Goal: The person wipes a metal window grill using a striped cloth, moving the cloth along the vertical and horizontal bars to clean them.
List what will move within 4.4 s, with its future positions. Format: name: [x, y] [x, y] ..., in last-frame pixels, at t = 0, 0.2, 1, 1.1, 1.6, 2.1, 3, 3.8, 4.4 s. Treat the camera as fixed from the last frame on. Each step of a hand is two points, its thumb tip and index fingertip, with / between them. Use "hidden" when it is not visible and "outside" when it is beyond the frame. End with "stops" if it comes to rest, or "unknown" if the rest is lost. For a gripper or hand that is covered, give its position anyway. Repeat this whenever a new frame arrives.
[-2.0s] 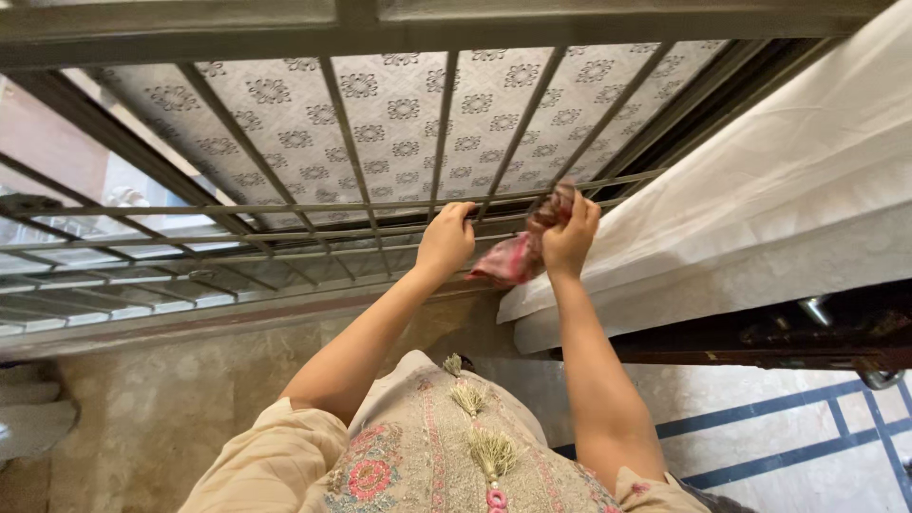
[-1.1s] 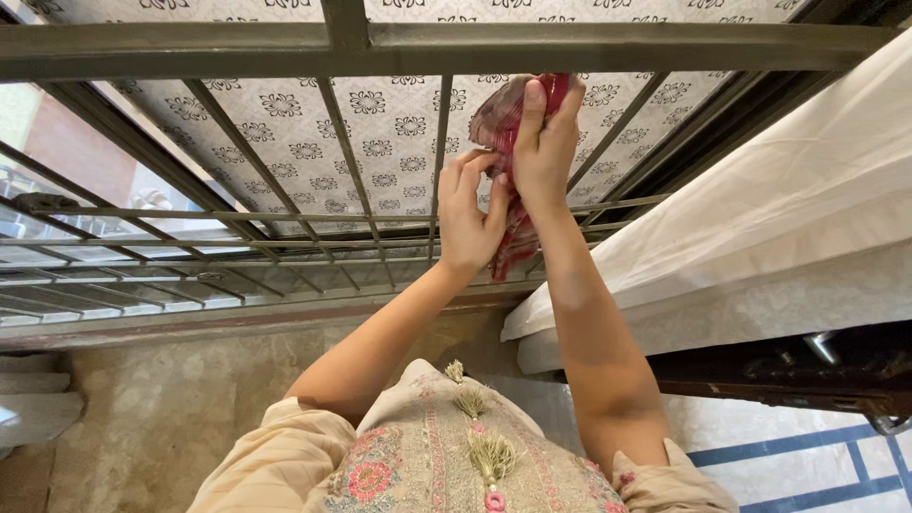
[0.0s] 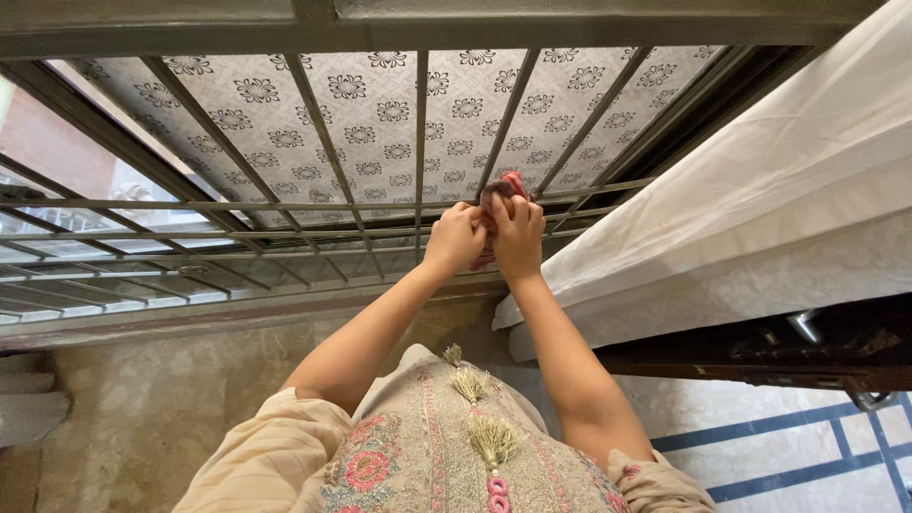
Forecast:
red striped cloth: [499, 200] [505, 204] [545, 197] [551, 179] [541, 161] [523, 216] [562, 265] [635, 145] [583, 196]
left hand: [482, 224]/[484, 219] [482, 226]/[484, 213] [510, 185]/[516, 157] [519, 169]/[533, 124] [518, 187]/[517, 138] [521, 222]/[517, 193] [507, 245]/[514, 225] [616, 199]/[636, 153] [553, 234]/[556, 200]
right hand: [496, 220]/[494, 193] [503, 220]/[497, 196] [591, 151]/[616, 121] [597, 124]/[624, 88] [578, 86]/[589, 71] [506, 219]/[526, 195] [593, 236]/[618, 212] [666, 111]/[692, 89] [597, 188]/[626, 173]

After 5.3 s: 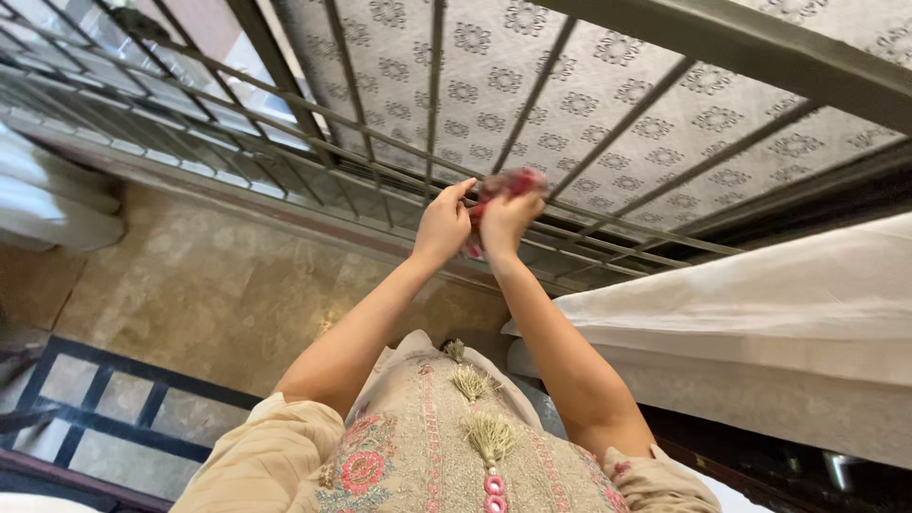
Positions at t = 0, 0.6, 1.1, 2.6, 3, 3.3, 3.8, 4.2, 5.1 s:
red striped cloth: [497, 194] [470, 218] [454, 160] [448, 155] [428, 174] [419, 154] [390, 141] [379, 44] [403, 110]
left hand: [458, 205]/[471, 180] [429, 175]/[440, 149] [418, 170]/[429, 129] [417, 155]/[425, 138] [391, 140]/[391, 110] [374, 127]/[380, 102] [370, 125]/[382, 102] [373, 126]/[385, 111] [366, 119]/[375, 93]
right hand: [506, 193]/[527, 173] [500, 173]/[530, 155] [454, 163]/[474, 139] [450, 145]/[484, 137] [457, 145]/[484, 123] [430, 137]/[454, 119] [414, 103]/[431, 93] outside [388, 100]/[419, 92]

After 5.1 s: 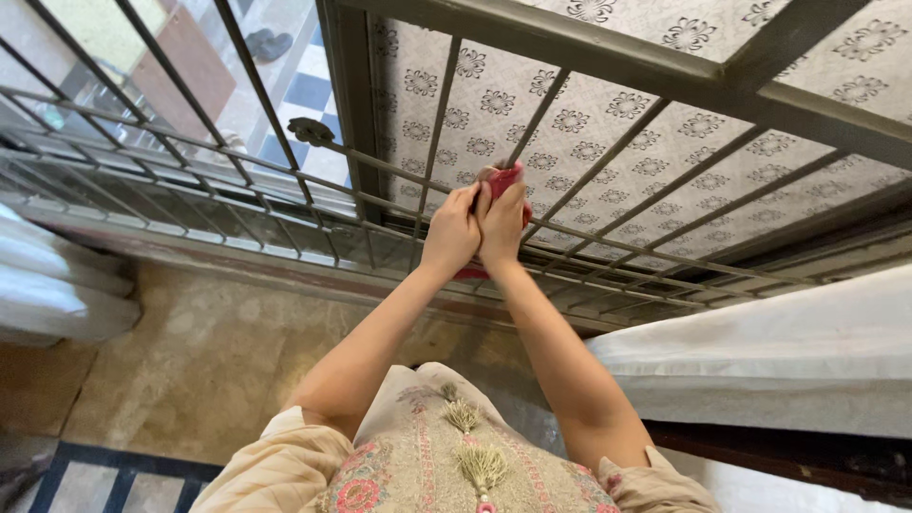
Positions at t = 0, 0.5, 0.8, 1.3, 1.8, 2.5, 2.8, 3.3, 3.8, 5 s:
red striped cloth: [500, 192] [508, 211] [496, 220] [506, 217] [473, 194] [457, 122] [461, 162] [473, 200] [440, 209] [374, 173]
left hand: [472, 207]/[478, 182] [471, 205]/[475, 186] [475, 205]/[483, 191] [475, 195]/[486, 184] [456, 170]/[466, 148] [435, 166]/[430, 124] [440, 177]/[449, 145] [450, 212]/[456, 191] [372, 168]/[372, 135] [333, 151]/[335, 133]
right hand: [483, 184]/[507, 172] [485, 224]/[492, 194] [491, 212]/[509, 189] [506, 204]/[512, 186] [474, 190]/[484, 173] [482, 95]/[497, 85] [468, 145]/[492, 135] [463, 195]/[479, 191] [436, 191]/[457, 175] [395, 167]/[414, 127]

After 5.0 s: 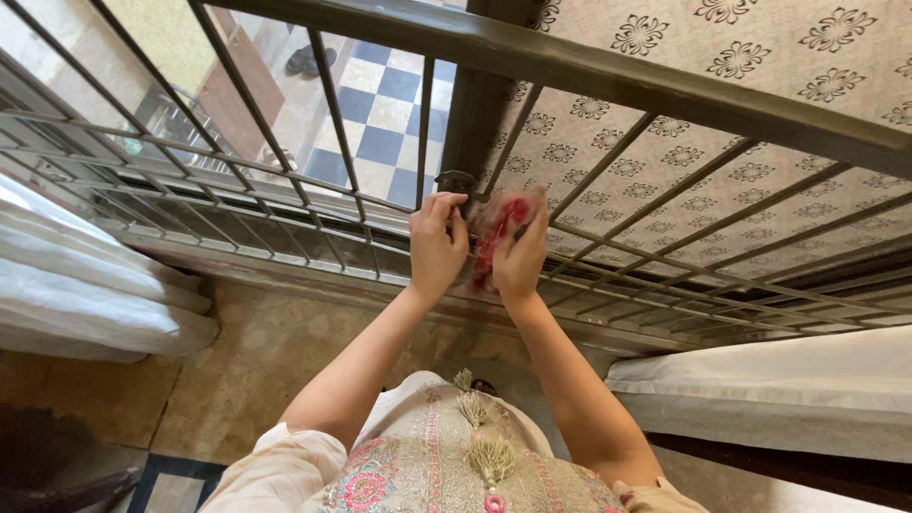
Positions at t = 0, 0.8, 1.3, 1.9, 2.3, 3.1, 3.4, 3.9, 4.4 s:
red striped cloth: [494, 231] [486, 182] [488, 215] [440, 198] [456, 136] [448, 198] [447, 215] [438, 220] [430, 216]
left hand: [455, 212]/[460, 197] [472, 207]/[471, 171] [463, 238]/[471, 204] [411, 211]/[414, 187] [430, 188]/[431, 157] [427, 199]/[429, 177] [425, 205]/[425, 184] [425, 217]/[427, 202] [420, 228]/[419, 211]
right hand: [513, 224]/[537, 187] [494, 173]/[513, 162] [482, 216]/[505, 204] [437, 203]/[457, 173] [504, 98]/[514, 77] [437, 202]/[462, 173] [429, 220]/[457, 192] [426, 227]/[455, 199] [422, 228]/[439, 213]

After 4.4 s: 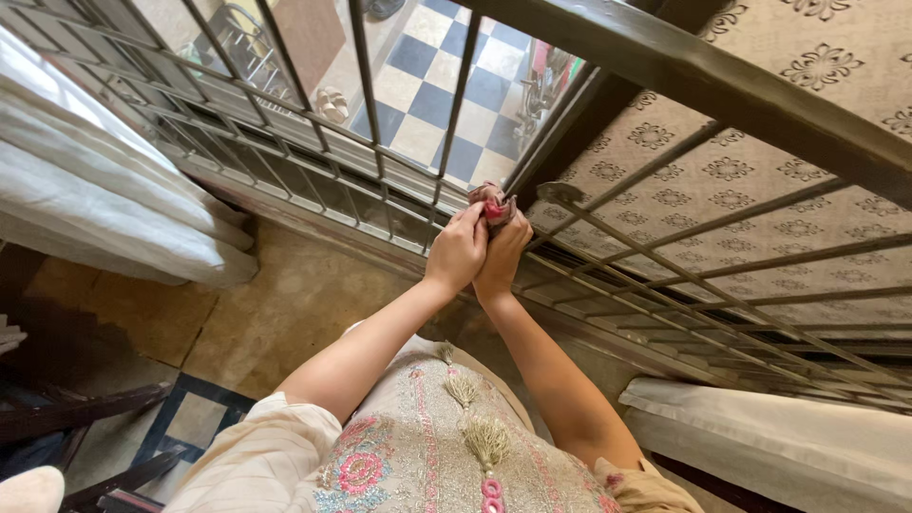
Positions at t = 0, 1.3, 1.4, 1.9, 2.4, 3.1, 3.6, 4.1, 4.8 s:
red striped cloth: [492, 209] [429, 129] [423, 136] [431, 128] [416, 179] [390, 183] [401, 185] [413, 151] [406, 165]
left hand: [480, 220]/[481, 202] [381, 151]/[383, 131] [383, 143]/[387, 118] [381, 137]/[382, 100] [399, 161]/[414, 150] [401, 109]/[408, 95] [404, 182]/[426, 91] [348, 95]/[356, 56] [443, 116]/[450, 74]
right hand: [480, 219]/[501, 207] [444, 112]/[495, 99] [457, 93]/[511, 81] [439, 159]/[497, 123] [431, 190]/[461, 146] [457, 161]/[480, 150] [455, 150]/[450, 137] [520, 143]/[520, 128] [459, 119]/[486, 87]

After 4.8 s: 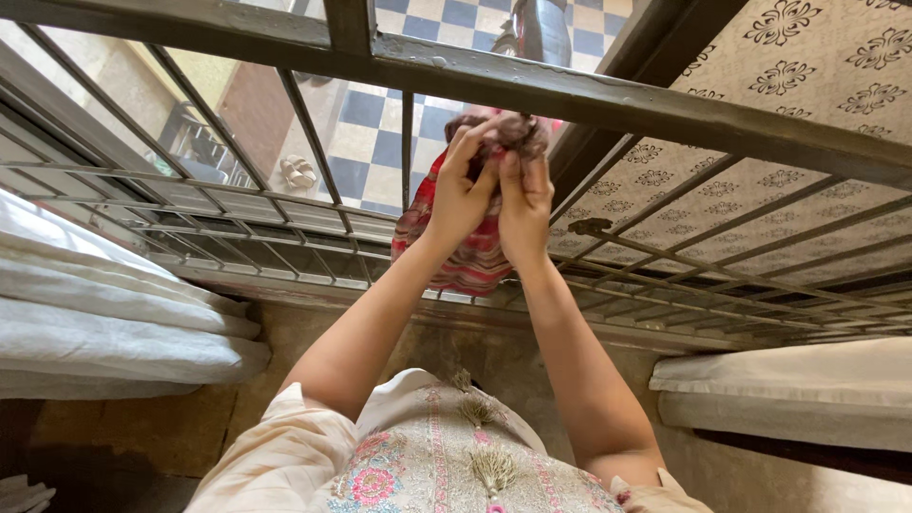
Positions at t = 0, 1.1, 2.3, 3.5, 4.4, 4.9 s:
red striped cloth: [467, 211] [450, 231] [402, 231] [427, 195] [416, 223] [380, 252]
left hand: [496, 159]/[497, 121] [468, 227]/[465, 220] [384, 212]/[388, 187] [421, 163]/[429, 132] [409, 224]/[409, 204] [374, 244]/[368, 232]
right hand: [509, 158]/[526, 122] [474, 236]/[492, 219] [414, 224]/[435, 199] [441, 169]/[456, 150] [419, 232]/[439, 212] [390, 253]/[402, 238]

